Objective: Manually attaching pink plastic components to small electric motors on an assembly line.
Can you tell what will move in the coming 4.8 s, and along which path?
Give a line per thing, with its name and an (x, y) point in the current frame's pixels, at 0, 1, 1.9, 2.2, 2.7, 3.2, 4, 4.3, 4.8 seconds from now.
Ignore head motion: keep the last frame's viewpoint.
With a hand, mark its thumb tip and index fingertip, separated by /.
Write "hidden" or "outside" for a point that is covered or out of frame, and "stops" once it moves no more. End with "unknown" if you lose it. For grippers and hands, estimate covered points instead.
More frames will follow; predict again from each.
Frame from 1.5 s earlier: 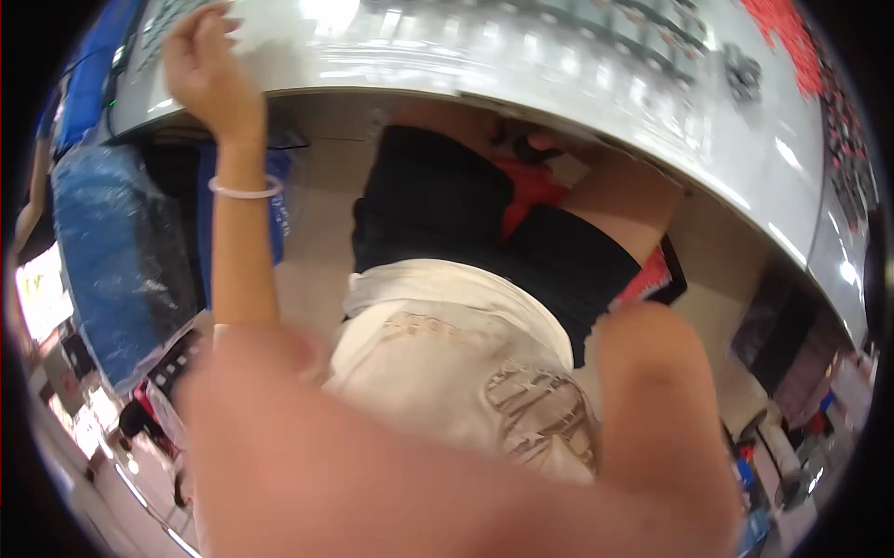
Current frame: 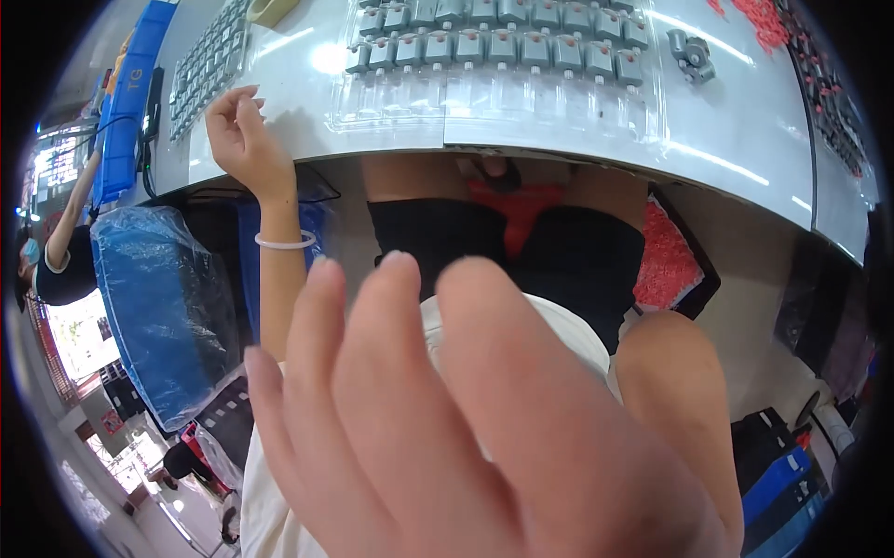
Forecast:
small grey motor: (698, 67) (689, 54) (682, 59) (686, 58) (697, 66) (702, 79) (751, 93) (756, 93) (771, 112)
small grey motor: (679, 43) (669, 41) (660, 47) (666, 45) (678, 52) (677, 58) (704, 74) (702, 63) (699, 46)
small grey motor: (696, 49) hidden hidden hidden (687, 41) (691, 61) (739, 88) (745, 97) (691, 50)
left hand: (234, 107)/(238, 98) (228, 153)/(219, 138) (440, 147)/(405, 94) (535, 164)/(516, 84) (539, 130)/(523, 47) (687, 84)/(669, 43) (693, 90)/(707, 53) (724, 124)/(743, 65) (687, 77)/(694, 29)
right hand: (278, 427)/(268, 414) (678, 72)/(690, 36) (670, 74)/(679, 30) (679, 77)/(683, 33) (680, 85)/(698, 48) (681, 112)/(710, 64) (736, 111)/(760, 85) (760, 110)/(765, 90) (761, 125)/(777, 102)

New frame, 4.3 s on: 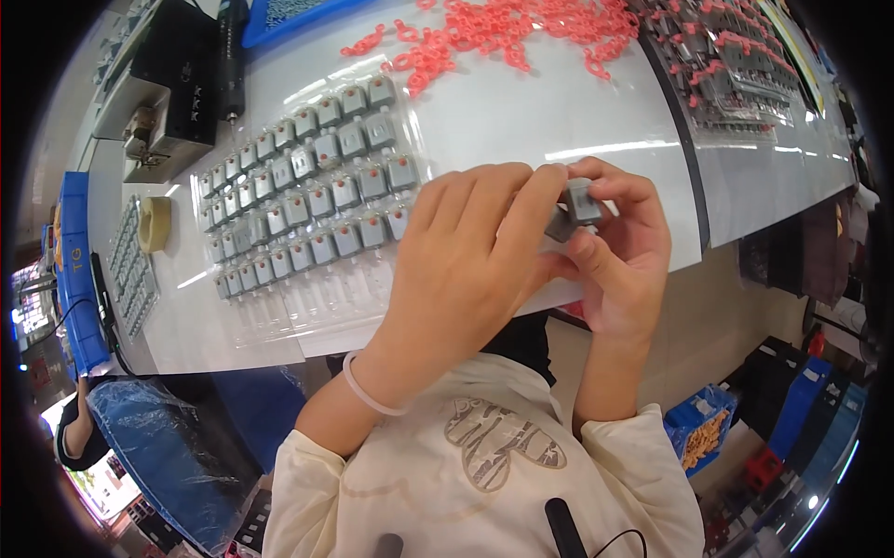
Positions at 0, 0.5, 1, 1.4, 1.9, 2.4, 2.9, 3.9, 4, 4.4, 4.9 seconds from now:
small grey motor: (583, 201) (614, 204) (603, 210) (603, 212) (610, 216) (609, 217) (601, 216) (326, 371) (322, 368) (315, 390) (333, 399)
small grey motor: (560, 223) (490, 192) (475, 163) (477, 175) stops
left hand: (548, 251)/(555, 180) (496, 217)/(487, 166) (474, 193)/(499, 136) (539, 226)/(535, 187) (531, 173)/(518, 150) (489, 189)/(491, 138) (511, 208)/(516, 155) (369, 387)/(342, 341) (364, 382)/(337, 340) (351, 404)/(340, 346) (386, 422)/(358, 365)
right hand: (575, 240)/(599, 182) (594, 234)/(624, 182) (581, 237)/(609, 192) (585, 240)/(612, 194) (600, 241)/(623, 194) (599, 244)/(618, 202) (583, 251)/(612, 198) (463, 36)/(481, 24) (464, 38)/(484, 25) (470, 30)/(487, 17) (390, 404)/(382, 387)

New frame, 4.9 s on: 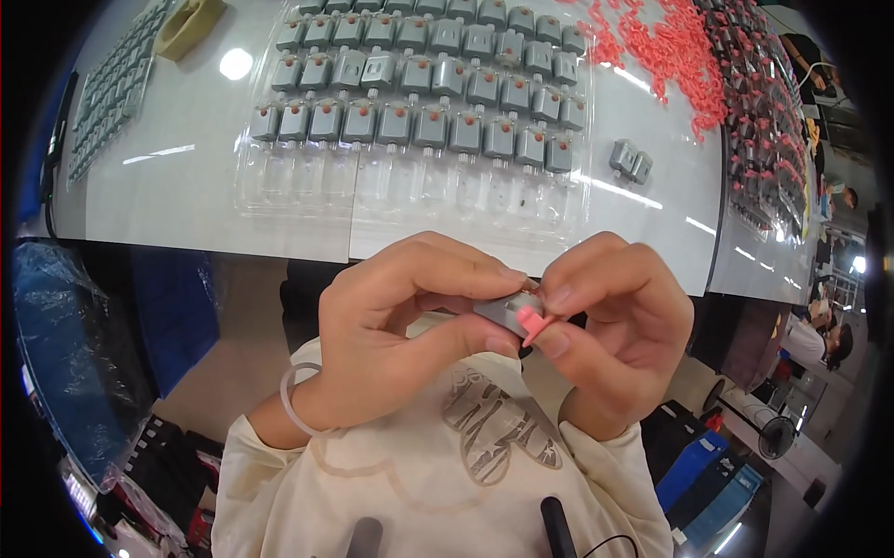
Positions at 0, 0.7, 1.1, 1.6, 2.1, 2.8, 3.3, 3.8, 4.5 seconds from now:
small grey motor: (508, 312) (516, 342) (531, 356) (542, 317) (559, 203) stops
small grey motor: (638, 166) (638, 166) (638, 166) (638, 166) (638, 166) (650, 185) (573, 267) (474, 273) (503, 288)
small grey motor: (623, 156) (623, 156) (623, 156) (623, 156) (623, 156) (625, 171) (604, 197) stops
pink plastic bracket: (534, 324) (545, 343) (551, 356) (563, 318) (561, 182) (571, 185) stops
left hand: (514, 359)/(500, 278) (517, 365)/(526, 317) (532, 374)/(540, 334) (552, 359)/(529, 265) (441, 261)/(434, 208) (503, 289)/(520, 268) (562, 303)/(569, 238) (479, 304)/(483, 237) (491, 317)/(500, 257)
right hand: (538, 335)/(557, 309) (514, 372)/(543, 322) (526, 395)/(549, 334) (534, 368)/(567, 295) (571, 216)/(580, 185) (637, 196)/(659, 172) (571, 297)/(587, 246) (599, 8)/outside (546, 306)/(538, 304)

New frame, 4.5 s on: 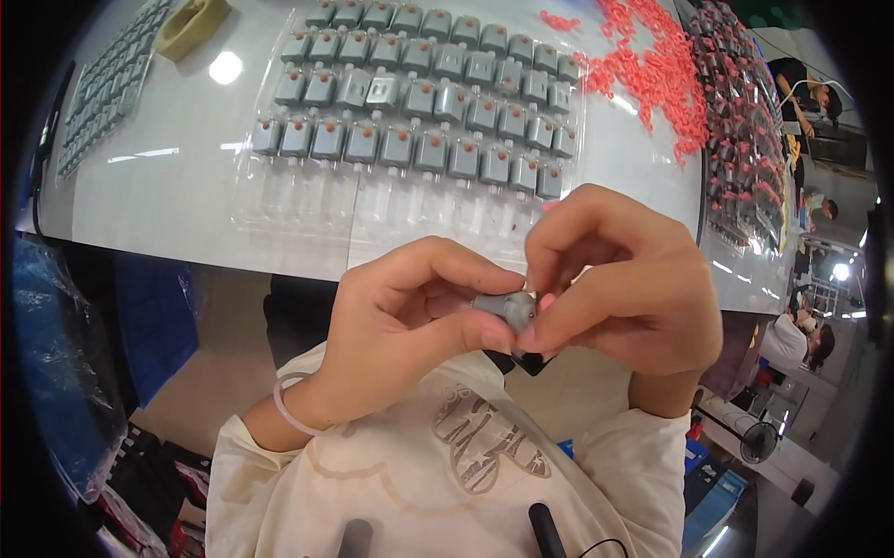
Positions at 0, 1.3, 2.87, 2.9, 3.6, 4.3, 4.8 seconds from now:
small grey motor: (508, 310) (501, 352) (530, 224) stops
small grey motor: (595, 224) (595, 224) (616, 240) (615, 253) (457, 310) (411, 272) (420, 288)
pink plastic bracket: (542, 303) (519, 353) (534, 207) stops
left hand: (494, 336)/(504, 280) (518, 380)/(473, 302) (485, 335)/(504, 300) (492, 332)/(512, 294) (445, 340)/(465, 289) (396, 297)/(419, 252) (407, 318)/(431, 264)
right hand: (545, 325)/(540, 324) (521, 391)/(523, 345) (615, 250)/(628, 218) (612, 262)/(624, 228) (585, 31)/(575, 17) (661, 42)/(652, 24) (611, 36)/(609, 26)

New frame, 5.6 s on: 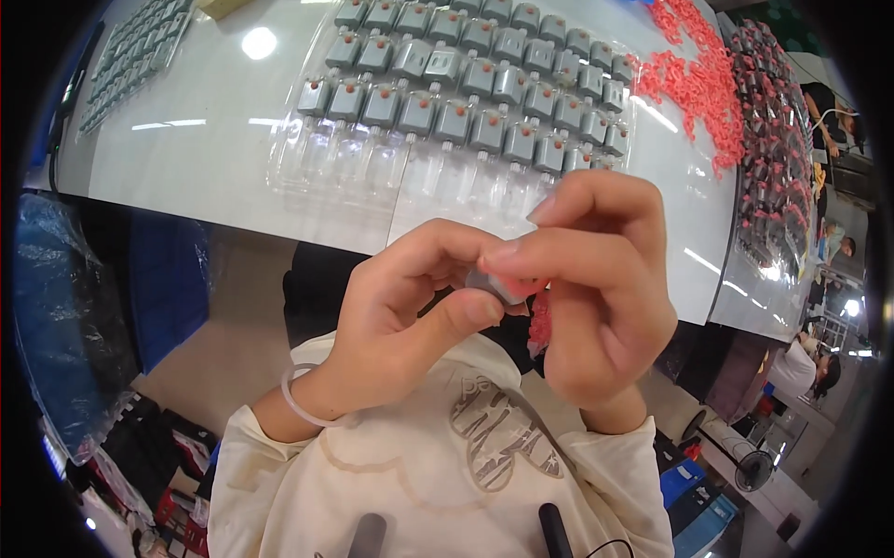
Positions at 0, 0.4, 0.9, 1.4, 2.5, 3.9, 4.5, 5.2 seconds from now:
small grey motor: (492, 286) (499, 281) (506, 290) (508, 312) (510, 353) (547, 205) stops
pink plastic bracket: (521, 285) (507, 329) (537, 289) (529, 314) (519, 362) (546, 183) stops
left hand: (490, 307)/(505, 262) (492, 321)/(499, 266) (509, 311)/(508, 264) (518, 332)/(519, 287) (501, 347)/(526, 313) (449, 286)/(471, 242) (443, 224)/(463, 224) (436, 222)/(459, 226)
right hand: (559, 254)/(520, 236) (511, 282)/(509, 295) (544, 274)/(548, 268) (526, 329)/(545, 290) (500, 387)/(546, 344) (577, 203)/(582, 181) (624, 187)/(593, 147) (598, 180)/(593, 149)

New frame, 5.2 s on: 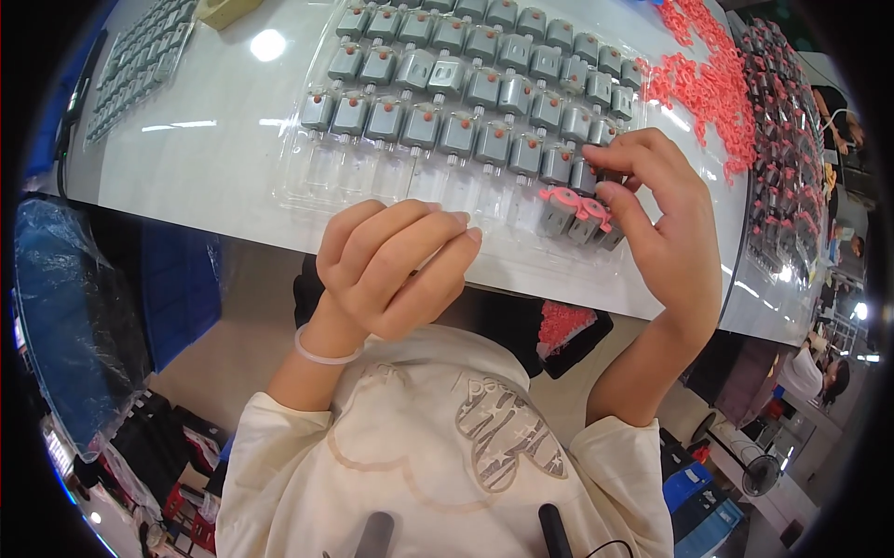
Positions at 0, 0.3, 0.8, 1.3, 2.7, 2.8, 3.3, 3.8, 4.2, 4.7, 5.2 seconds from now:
pair of small grey motors: (594, 177) (595, 176) (597, 184) (603, 186) (668, 188) (668, 188) (668, 188) (668, 188) (668, 188) (668, 188) hidden
pair of small grey motors: (541, 159) (541, 159) (541, 159) (541, 159) (541, 159) (527, 154) (537, 166) (568, 138) (697, 239) (692, 227) (683, 208)
right hand: (610, 188)/(605, 157) (608, 191)/(615, 162) (610, 204)/(607, 163) (619, 207)/(620, 168) (543, 177)/(528, 134) (536, 178)/(533, 138) (531, 186)/(535, 152) (560, 160)/(558, 119) (696, 237)/(714, 213) (652, 188)/(659, 155) (697, 213)/(689, 164)

